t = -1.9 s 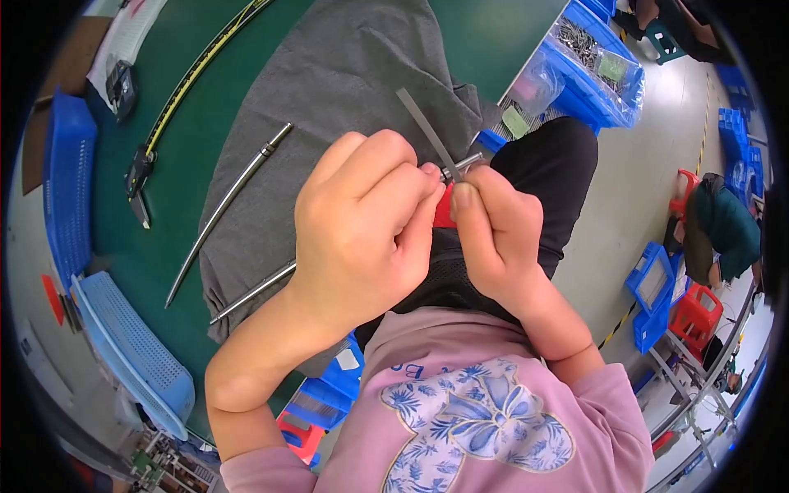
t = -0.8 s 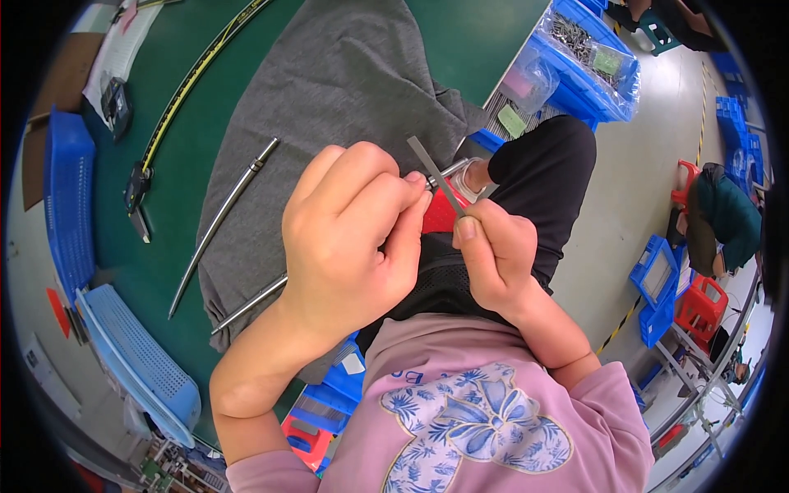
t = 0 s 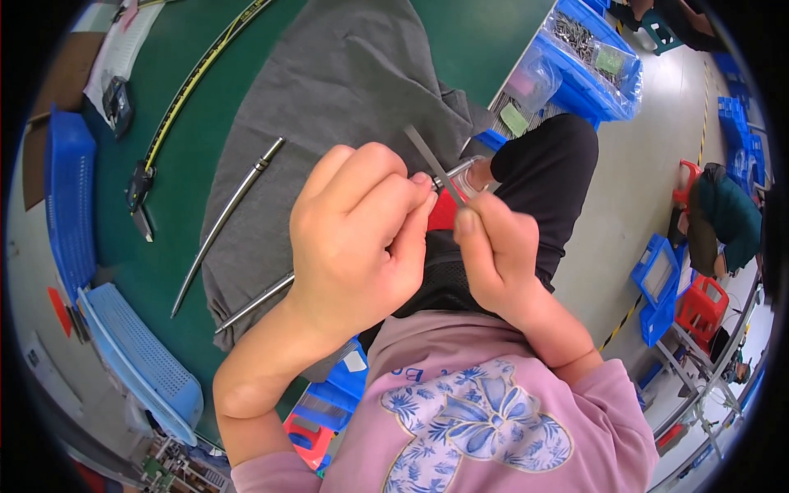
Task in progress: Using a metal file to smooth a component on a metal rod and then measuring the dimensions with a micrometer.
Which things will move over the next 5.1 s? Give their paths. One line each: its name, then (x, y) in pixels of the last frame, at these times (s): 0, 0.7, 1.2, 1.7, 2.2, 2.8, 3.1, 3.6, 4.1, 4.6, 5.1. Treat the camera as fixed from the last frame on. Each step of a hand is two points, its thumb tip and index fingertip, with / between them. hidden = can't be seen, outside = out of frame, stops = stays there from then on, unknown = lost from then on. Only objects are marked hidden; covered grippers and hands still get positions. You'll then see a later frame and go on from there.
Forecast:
flat metal file: (438, 169) (426, 162) (435, 164) (464, 195) (433, 173) (421, 151) (425, 153) (422, 143) (425, 139) (435, 150) (449, 169)
left hand: (416, 193)/(410, 202) (414, 190)/(414, 186) (413, 192)/(417, 184) (411, 192)/(419, 180) (408, 188)/(417, 175) (406, 193)/(418, 173) (411, 190)/(417, 182) (411, 191)/(418, 182) unknown
right hand: (450, 214)/(460, 228) (446, 213)/(451, 217) (446, 215)/(451, 217) (468, 227)/(470, 233) (462, 220)/(454, 227) (444, 212)/(441, 210) (447, 211)/(456, 224) (446, 204)/(454, 218) (448, 202)/(456, 217) (449, 207)/(459, 222) (468, 221)/(464, 236)

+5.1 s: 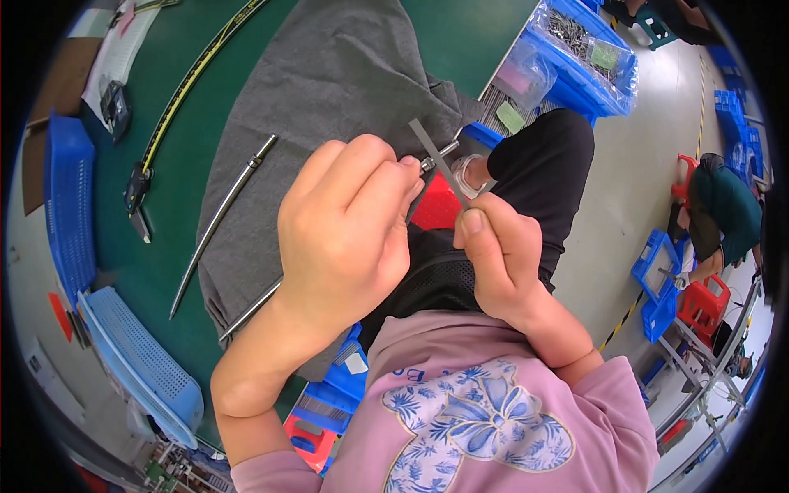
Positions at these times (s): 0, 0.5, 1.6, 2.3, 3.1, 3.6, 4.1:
flat metal file: (441, 164) (429, 160) (497, 208) (491, 124) (439, 163) (417, 153) (437, 175)
steel rod with collar: (427, 164) (425, 169) (418, 168) (418, 182) (431, 174) stops
left hand: (400, 187)/(408, 172) (406, 185)/(410, 177) (402, 186)/(401, 183) (399, 202)/(402, 190) (413, 189)/(410, 182) (417, 191)/(408, 197) (414, 187)/(408, 194)
right hand: (461, 216)/(458, 231) (452, 207)/(460, 221) (503, 260)/(507, 269) (504, 163)/(502, 157) (464, 210)/(464, 228) (451, 205)/(464, 222) (449, 218)/(465, 231)

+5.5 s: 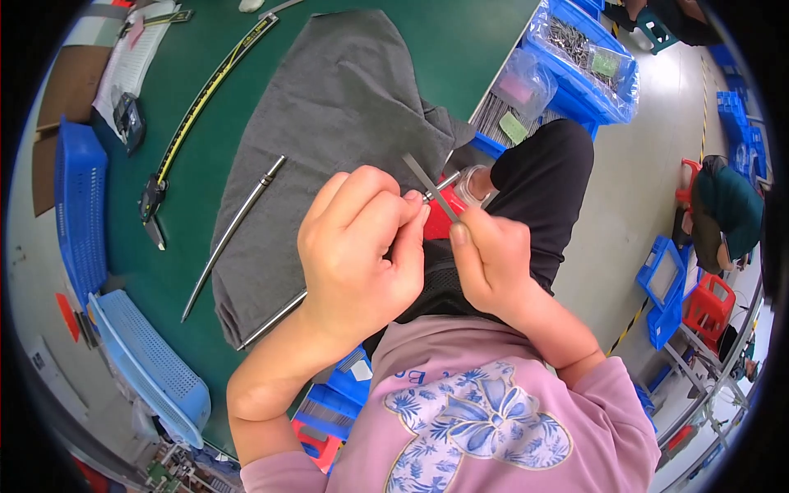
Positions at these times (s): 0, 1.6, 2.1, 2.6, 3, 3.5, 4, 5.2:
flat metal file: (434, 190) (446, 205) (429, 188) (408, 168) (429, 202) (466, 240) (444, 231) (438, 213)
right hand: (450, 227)/(461, 239) (464, 253)/(478, 258) (453, 245)/(472, 250) (437, 228)/(451, 224) (462, 247)/(480, 262) (486, 276)/(508, 290) (466, 269)/(490, 280) (459, 256)/(477, 268)

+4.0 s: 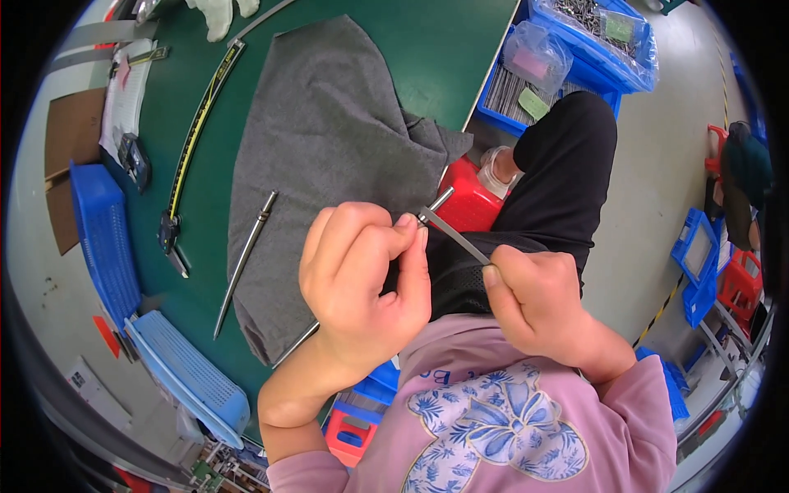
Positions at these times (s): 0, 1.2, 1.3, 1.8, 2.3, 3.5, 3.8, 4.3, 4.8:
flat metal file: (457, 238) (447, 221) (419, 196) (428, 205) (454, 228) (514, 164) (520, 171) (399, 201) (425, 200)
steel rod with collar: (422, 218) (427, 214) (423, 211) (425, 213) (422, 213) (427, 273) (430, 279) (211, 432) (228, 318)
left hand: (411, 231)/(406, 242) (415, 223)/(412, 241) (413, 226)/(410, 241) (416, 225)/(411, 239) (411, 223)/(405, 236) (412, 284)/(401, 285) (413, 287)/(402, 288) (126, 453)/(114, 438) (93, 365)/(93, 345)
right hand: (482, 276)/(507, 287) (472, 267)/(493, 276) (457, 252)/(479, 263) (462, 257)/(484, 264) (478, 269)/(500, 276) (459, 245)/(455, 239) (469, 252)/(457, 243) (394, 266)/(377, 257) (417, 250)/(393, 275)

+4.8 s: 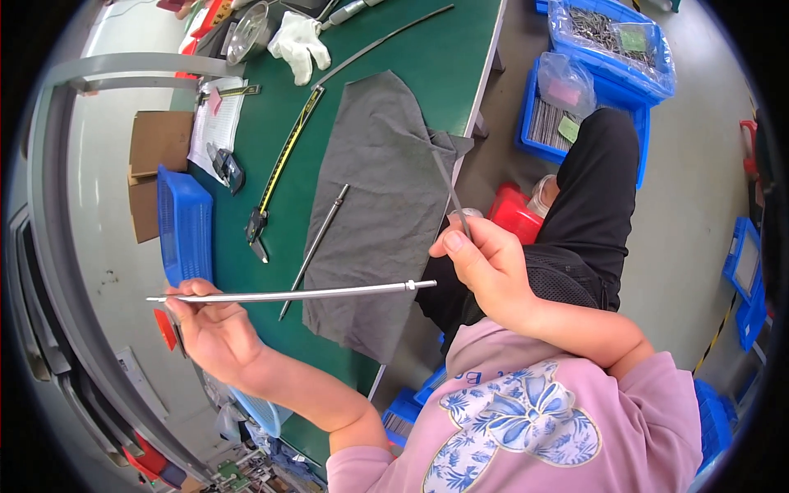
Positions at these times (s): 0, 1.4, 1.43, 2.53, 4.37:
flat metal file: (452, 195) (476, 148) (477, 147) (470, 210) (456, 197)
steel rod with collar: (296, 295) (456, 210) stops
left hand: (164, 306)/(170, 290) (447, 223)/(441, 212) (447, 223)/(441, 212) (451, 221)/(441, 224) (448, 218)/(439, 222)
right hand: (447, 230)/(432, 256) (475, 188)/(483, 200) (479, 194)/(486, 205) (474, 238)/(487, 254) (471, 232)/(486, 240)

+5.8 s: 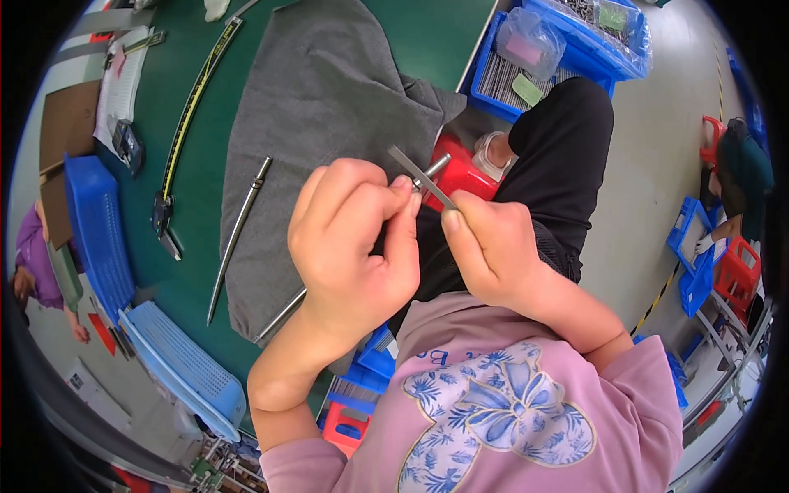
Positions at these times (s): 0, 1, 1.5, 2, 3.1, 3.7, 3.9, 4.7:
flat metal file: (424, 180) (434, 195) (489, 142) (467, 126) (482, 135) (515, 152) (458, 141) (439, 165)
steel rod with collar: (417, 184) (411, 182) (416, 183) (430, 198) (432, 193) (429, 189) (427, 187) (420, 180)
left hand: (406, 198)/(398, 208) (401, 195)/(396, 193) (403, 198)/(398, 197) (412, 212)/(410, 204) stops
right hand: (434, 220)/(447, 221) (456, 233)/(465, 246) (461, 202)/(464, 183) (448, 188)/(449, 183) (462, 189)/(472, 178) (477, 177)/(480, 151) (462, 183)/(458, 154) (463, 213)/(456, 216)

